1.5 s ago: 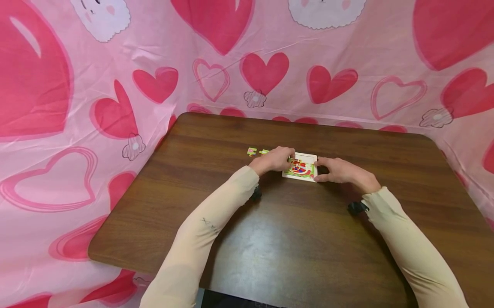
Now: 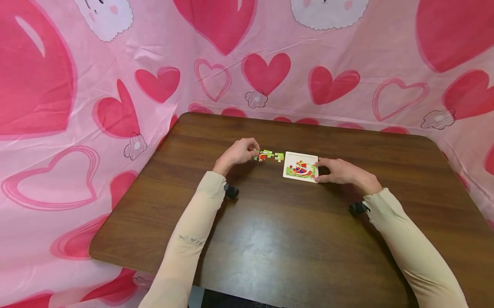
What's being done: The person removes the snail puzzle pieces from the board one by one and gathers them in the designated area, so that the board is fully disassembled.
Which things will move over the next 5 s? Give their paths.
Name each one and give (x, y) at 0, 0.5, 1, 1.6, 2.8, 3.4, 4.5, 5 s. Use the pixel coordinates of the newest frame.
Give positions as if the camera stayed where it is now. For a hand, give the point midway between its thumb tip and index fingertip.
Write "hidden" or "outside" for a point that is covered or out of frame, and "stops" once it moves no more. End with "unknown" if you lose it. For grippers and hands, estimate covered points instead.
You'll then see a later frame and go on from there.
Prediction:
left hand: (259, 152) (252, 155) (252, 157) (249, 157) (286, 152) (299, 158) (302, 166) (303, 164)

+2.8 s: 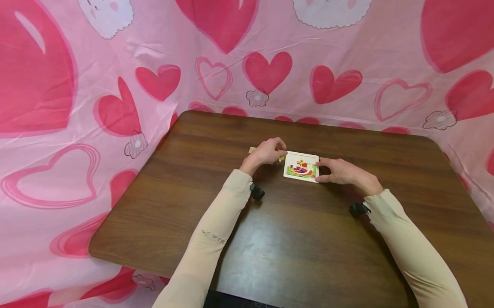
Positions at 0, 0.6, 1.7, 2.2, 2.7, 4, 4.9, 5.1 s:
orange and purple snail shell jigsaw piece: (302, 166) (302, 166) (302, 166) (304, 165) (303, 164) (280, 162) (269, 163) (268, 163)
left hand: (287, 151) (300, 158) (303, 165) (304, 164) (304, 161) (281, 154) (272, 157) (271, 156)

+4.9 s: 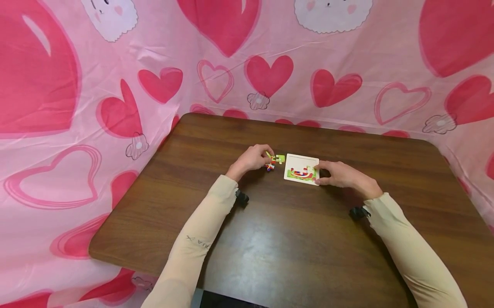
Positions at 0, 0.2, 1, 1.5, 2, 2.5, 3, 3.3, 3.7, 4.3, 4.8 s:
left hand: (272, 159) (271, 158) (269, 165) (269, 165) (266, 159) (275, 168) (298, 165) (305, 166) (313, 168) stops

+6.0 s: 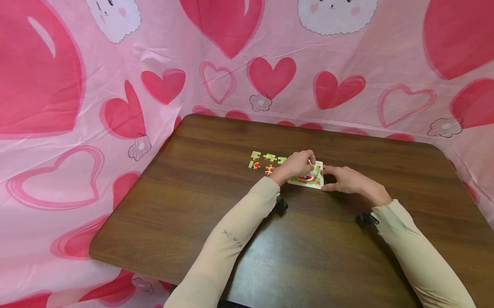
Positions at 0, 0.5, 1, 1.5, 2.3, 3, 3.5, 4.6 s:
green and white jigsaw edge piece: (315, 170) (301, 171) (289, 173) (282, 171) stops
left hand: (314, 166) (300, 166) (287, 168) (281, 166) (283, 163) (295, 170) (297, 177) (301, 174)

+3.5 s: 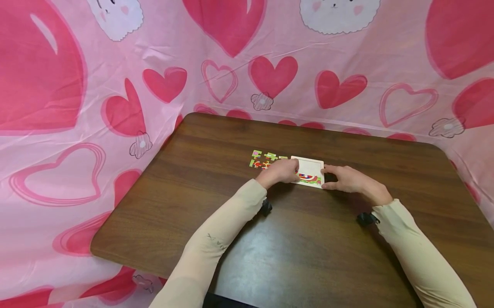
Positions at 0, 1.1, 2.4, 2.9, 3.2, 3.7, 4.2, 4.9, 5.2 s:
green jigsaw corner piece with red patch: (298, 178) (298, 178) (267, 168) (255, 171) (252, 171) stops
left hand: (298, 176) (302, 173) (271, 161) (258, 164) (255, 166) (256, 168) (255, 168) (267, 160) (280, 161)

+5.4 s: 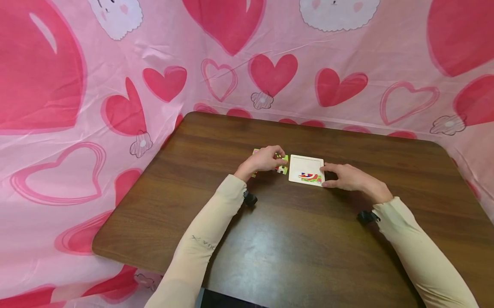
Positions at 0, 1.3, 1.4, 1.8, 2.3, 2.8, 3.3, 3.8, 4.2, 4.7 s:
red striped snail body jigsaw piece: (306, 176) (306, 176) (306, 176) (309, 180) (309, 179) (308, 178) (307, 177) (290, 173) (279, 175) (269, 176)
left hand: (286, 161) (311, 175) (311, 176) (310, 178) (312, 177) (311, 173) (310, 172) (294, 168) (283, 170) (272, 172)

